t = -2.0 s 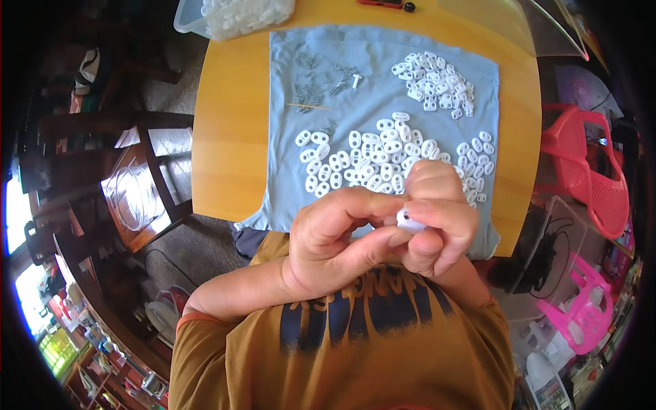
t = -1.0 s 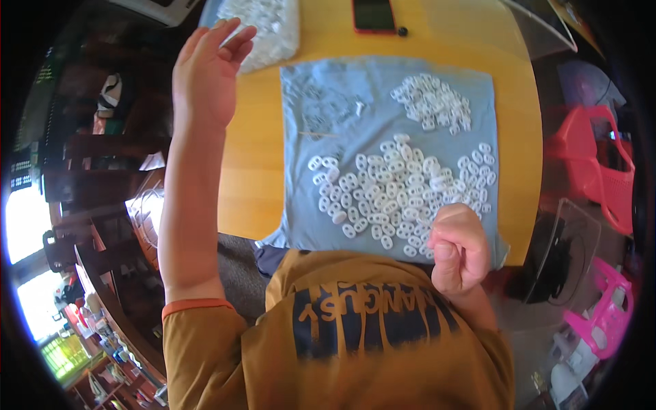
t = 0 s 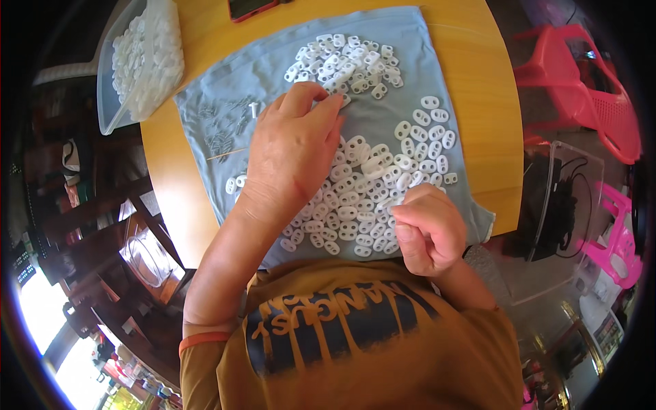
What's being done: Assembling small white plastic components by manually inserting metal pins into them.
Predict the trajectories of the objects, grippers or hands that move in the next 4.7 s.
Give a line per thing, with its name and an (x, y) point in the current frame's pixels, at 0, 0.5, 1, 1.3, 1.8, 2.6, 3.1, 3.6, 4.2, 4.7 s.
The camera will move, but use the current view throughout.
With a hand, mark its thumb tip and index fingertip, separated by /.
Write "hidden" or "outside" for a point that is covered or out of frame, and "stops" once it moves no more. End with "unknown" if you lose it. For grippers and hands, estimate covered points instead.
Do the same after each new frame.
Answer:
flat white plastic insert: hidden hidden (345, 221) (315, 224) (280, 229) (278, 239) stops
left hand: (333, 119)/(339, 96) (332, 108)/(331, 105) (332, 210)/(342, 212) (330, 232)/(339, 234) (276, 235)/(274, 235) (276, 244)/(269, 243) stops
right hand: (393, 222)/(396, 211) (409, 212)/(413, 200) (370, 228)/(368, 207) (341, 239)/(330, 228) (264, 155)/(264, 148) (272, 140)/(262, 140) (265, 150)/(259, 148) (262, 178)/(257, 173) (284, 172)/(257, 165) (280, 176)/(262, 173)

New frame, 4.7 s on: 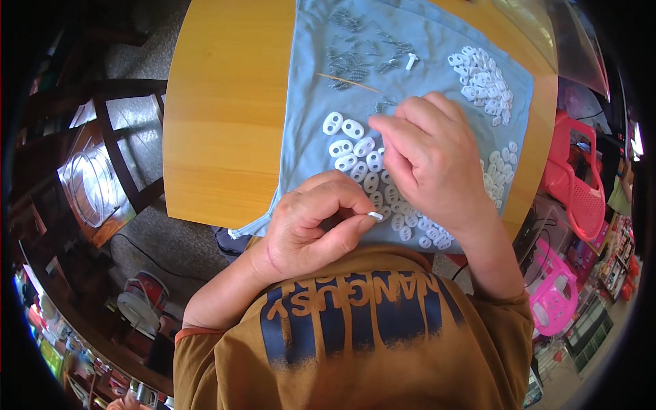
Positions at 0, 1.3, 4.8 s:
right hand: (397, 142)/(387, 130) (403, 136)/(396, 110) (408, 139)/(381, 108)

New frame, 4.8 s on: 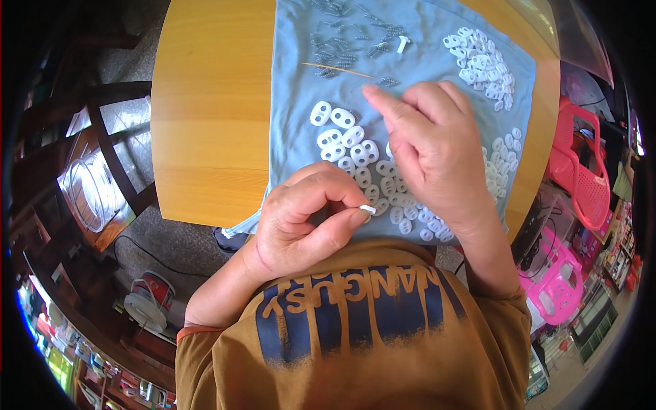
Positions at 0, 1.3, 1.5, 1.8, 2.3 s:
right hand: (405, 128)/(374, 95) (399, 121)/(392, 106) (396, 120)/(391, 107) (391, 121)/(386, 108) (395, 125)/(371, 99)

